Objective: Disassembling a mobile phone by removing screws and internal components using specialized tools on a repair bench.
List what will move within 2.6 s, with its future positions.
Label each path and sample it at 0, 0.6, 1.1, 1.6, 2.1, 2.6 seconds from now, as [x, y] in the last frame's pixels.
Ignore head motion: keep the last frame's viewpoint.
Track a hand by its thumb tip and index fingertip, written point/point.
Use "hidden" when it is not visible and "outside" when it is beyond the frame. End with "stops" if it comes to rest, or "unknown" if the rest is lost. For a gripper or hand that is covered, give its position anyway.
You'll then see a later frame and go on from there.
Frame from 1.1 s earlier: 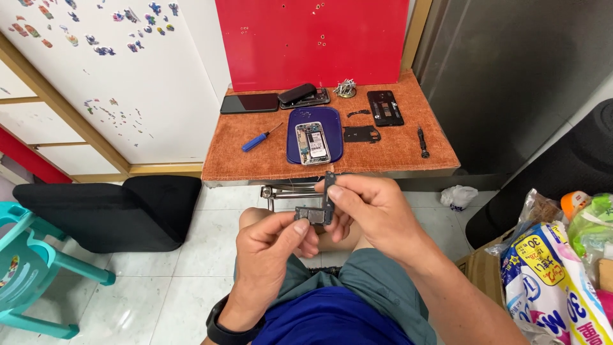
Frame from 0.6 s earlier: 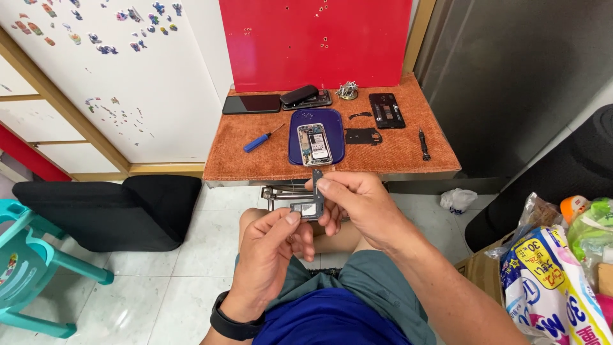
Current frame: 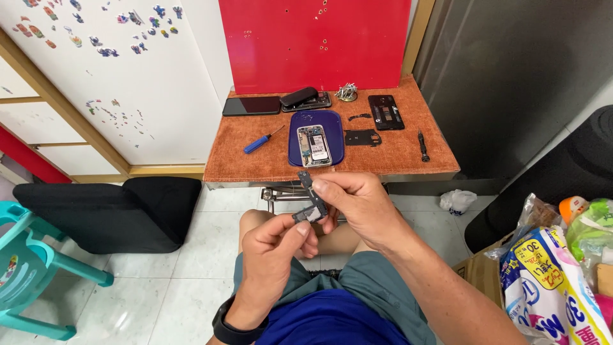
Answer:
black L-shaped phone speaker module: [315, 205] [314, 208] [313, 214] [312, 214] [325, 240] [324, 234]
left hand: [306, 224]/[313, 235] [305, 226]/[312, 234] [306, 231]/[312, 217] [300, 233]/[304, 220] [340, 280]/[330, 260] [322, 252]/[302, 229]
right hand: [314, 184]/[310, 204] [317, 197]/[308, 190] [317, 208]/[313, 196] [308, 218]/[312, 199] [325, 245]/[296, 247] [321, 230]/[301, 231]

